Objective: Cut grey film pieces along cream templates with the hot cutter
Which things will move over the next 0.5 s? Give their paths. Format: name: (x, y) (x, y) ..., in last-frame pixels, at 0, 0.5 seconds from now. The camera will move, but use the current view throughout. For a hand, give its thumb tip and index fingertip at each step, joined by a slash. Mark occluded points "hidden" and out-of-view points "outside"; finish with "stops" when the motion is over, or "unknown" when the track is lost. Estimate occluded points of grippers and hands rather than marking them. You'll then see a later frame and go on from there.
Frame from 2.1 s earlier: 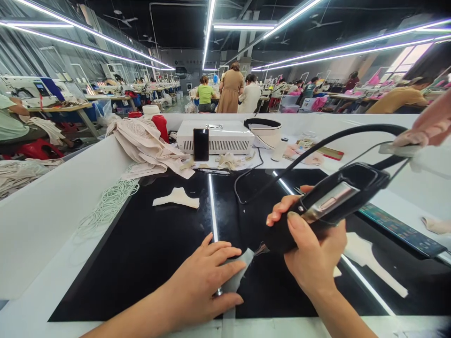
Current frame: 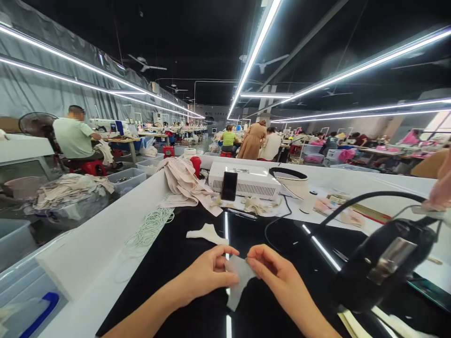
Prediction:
grey film piece: (239, 278) (212, 229)
left hand: (240, 281)/(238, 257) (209, 225)/(209, 216)
right hand: (246, 257)/(248, 266) (220, 230)/(216, 233)

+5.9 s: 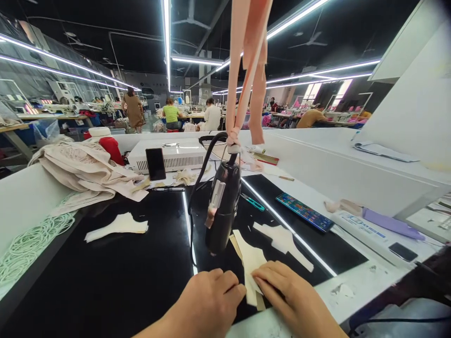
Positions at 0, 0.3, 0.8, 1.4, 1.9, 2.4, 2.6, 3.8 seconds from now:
grey film piece: (252, 263) (253, 264) (253, 264) (252, 261) (266, 231) (279, 272) (270, 288) (191, 286)
left hand: (231, 293)/(242, 293) (232, 290)/(250, 276) (231, 296)/(252, 281) (228, 282)/(249, 276) (224, 280)/(242, 282) (229, 288)/(247, 277) (236, 270)/(247, 284) (188, 265)/(184, 271)
right hand: (258, 278)/(249, 283) (255, 274)/(251, 284) (260, 269)/(258, 282) (261, 266)/(258, 274) (277, 227)/(269, 235) (306, 246)/(285, 260) (293, 259)/(273, 277) (211, 283)/(218, 293)

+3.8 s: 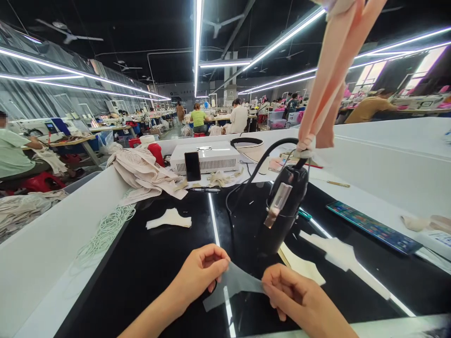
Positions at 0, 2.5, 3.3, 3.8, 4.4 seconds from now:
grey film piece: (236, 282) (225, 265) stops
grey film piece: hidden (333, 249) (333, 249) (326, 245) (318, 241)
right hand: (257, 283)/(264, 295) (336, 260)/(330, 257) (401, 281)/(375, 274) (317, 241)/(307, 240) (322, 237)/(326, 249)

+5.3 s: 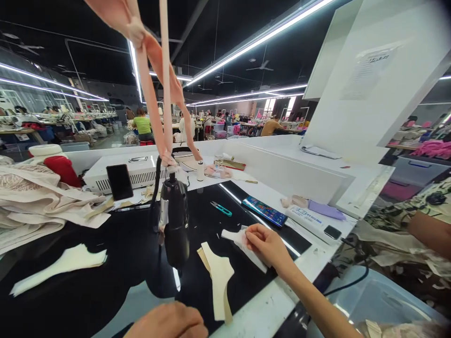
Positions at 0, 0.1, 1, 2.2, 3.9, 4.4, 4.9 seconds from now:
grey film piece: (244, 241) (242, 241) (247, 244) (253, 276) (153, 327) outside outside
right hand: (242, 229)/(244, 236) (241, 230)/(242, 237) (246, 230)/(249, 236) (247, 254)/(247, 265) unknown

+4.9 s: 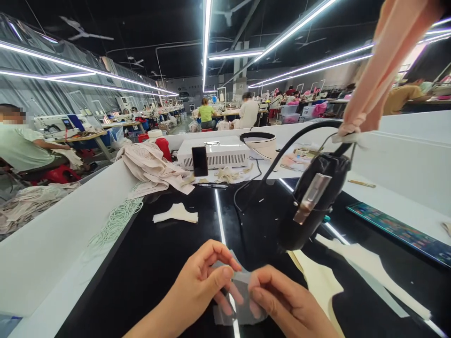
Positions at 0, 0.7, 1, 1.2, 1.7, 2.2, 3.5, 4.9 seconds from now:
black hot cutter: (314, 201) (314, 201) (314, 201) (314, 201) (314, 201) (314, 201) (310, 198) (247, 195)
grey film piece: (240, 299) (229, 265) (229, 264) (228, 265) (228, 266) (229, 258) (236, 272) (236, 272)
left hand: (237, 267)/(236, 269) (226, 262)/(227, 260) (222, 261)/(220, 271) (220, 261)/(217, 272) (219, 264)/(217, 274) (234, 274)/(238, 270) (243, 293)/(241, 280) (245, 292)/(240, 281)

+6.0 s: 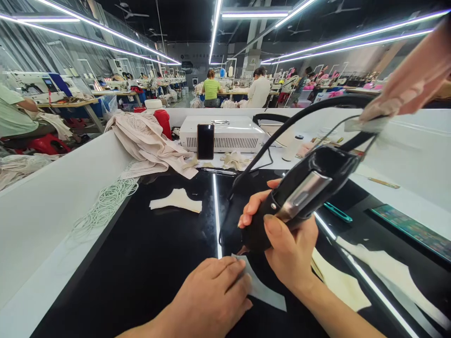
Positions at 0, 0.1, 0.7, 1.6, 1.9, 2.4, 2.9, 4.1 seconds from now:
black hot cutter: (300, 199) (316, 198) (442, 258) (417, 261) (379, 240) (281, 213) (267, 207) (322, 220)
left hand: (254, 301)/(250, 279) (256, 304)/(252, 280) (253, 303)/(253, 281) (247, 293)/(252, 275) (225, 262)/(240, 255) (198, 268)/(207, 260) (193, 256)/(204, 255) (217, 296)/(231, 277)
right hand: (265, 213)/(273, 189) (277, 217)/(283, 190) (380, 277)/(366, 229) (366, 278)/(356, 236) (319, 285)/(321, 236) (233, 238)/(247, 205) (223, 230)/(232, 206) (280, 241)/(283, 207)

